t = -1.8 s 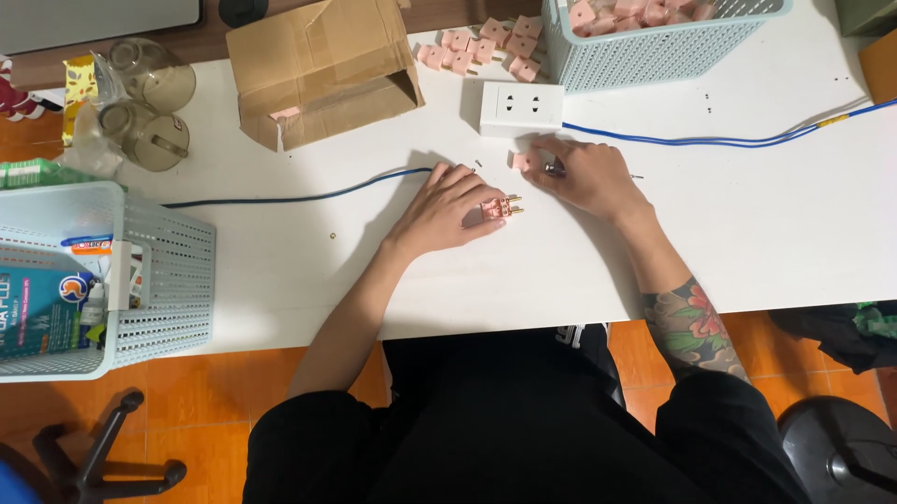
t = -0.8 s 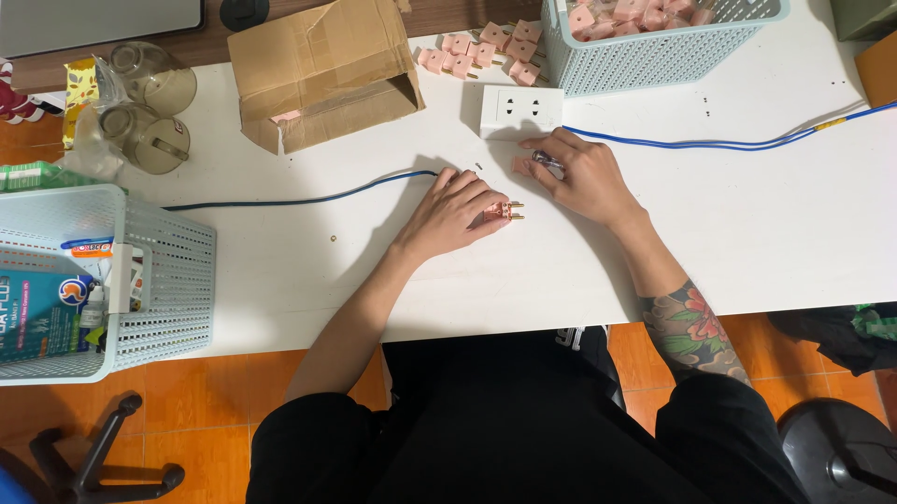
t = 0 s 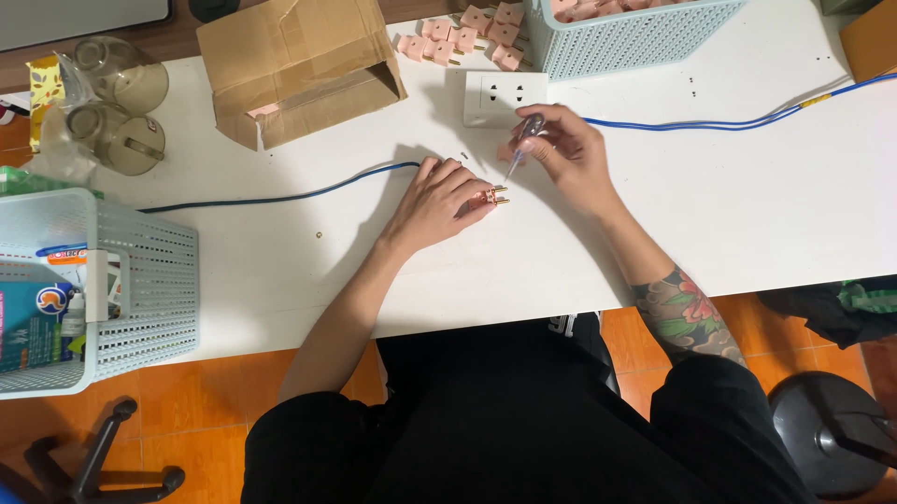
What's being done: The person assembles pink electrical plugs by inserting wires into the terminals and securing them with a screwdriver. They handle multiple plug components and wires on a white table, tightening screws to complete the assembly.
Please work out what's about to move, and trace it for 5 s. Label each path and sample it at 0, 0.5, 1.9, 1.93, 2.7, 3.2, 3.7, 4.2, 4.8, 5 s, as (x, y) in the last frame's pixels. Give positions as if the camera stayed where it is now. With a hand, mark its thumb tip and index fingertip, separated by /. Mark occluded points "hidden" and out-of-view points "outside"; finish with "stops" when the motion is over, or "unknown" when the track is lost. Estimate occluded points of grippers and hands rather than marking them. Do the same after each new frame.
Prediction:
clear purple-handled screwdriver: (523, 143) (503, 164) (500, 169) (500, 169) (506, 163) (503, 165) (499, 171) stops
right hand: (516, 143)/(518, 110) (498, 165)/(495, 137) (492, 178)/(499, 150) (491, 179)/(499, 150) (491, 176)/(506, 146) (489, 178)/(509, 147) (491, 178)/(494, 144) (498, 174)/(490, 154) (495, 175)/(488, 147) (491, 183)/(485, 151)

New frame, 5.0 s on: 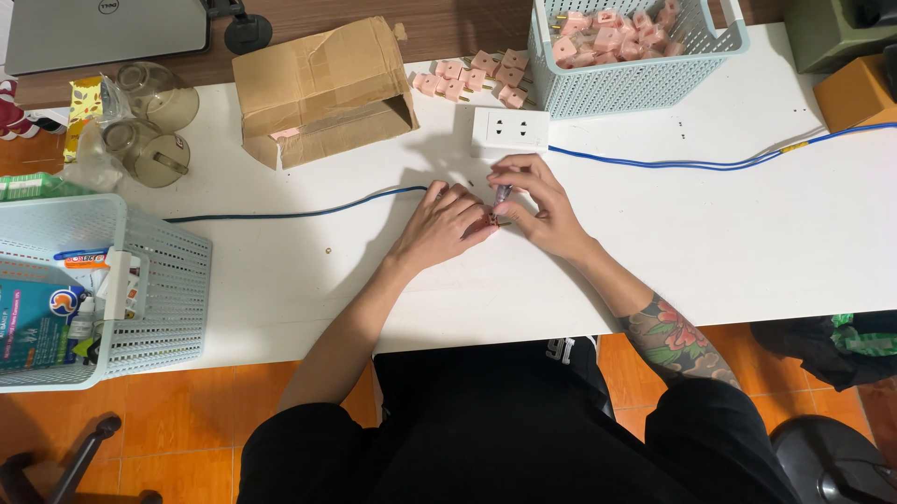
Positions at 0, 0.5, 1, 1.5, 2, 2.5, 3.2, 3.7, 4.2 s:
clear purple-handled screwdriver: (500, 199) (536, 156) (526, 156) (517, 165) stops
dark blue cable with stripped end: (306, 214) (306, 214) (306, 214) (307, 214) (311, 212) (324, 210) (318, 220) (321, 227) (332, 219)
left hand: (495, 229)/(485, 215) (465, 199)/(461, 182) (460, 196)/(453, 171) (432, 187)/(420, 194) (438, 190)/(430, 188) (465, 206)/(470, 200) (457, 216)/(472, 192) (458, 214)/(473, 195) (467, 215)/(462, 205)
right hand: (495, 206)/(490, 176) (534, 156)/(548, 133) (531, 163)/(534, 147) (545, 173)/(532, 166) (519, 176)/(516, 167) (472, 211)/(474, 212) (465, 219)/(473, 220) (462, 217)/(475, 224) (495, 207)/(498, 198)

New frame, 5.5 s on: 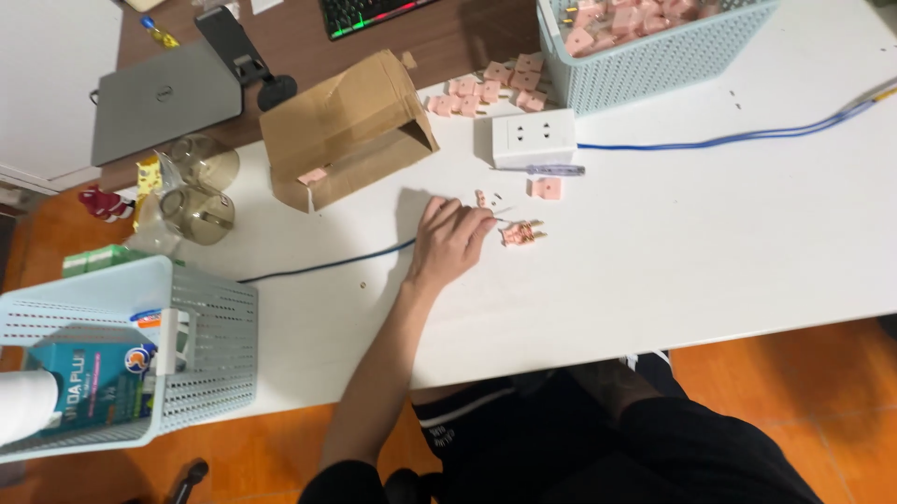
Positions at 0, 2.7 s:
right hand: (531, 412)/(530, 421) (762, 76)/(764, 58)

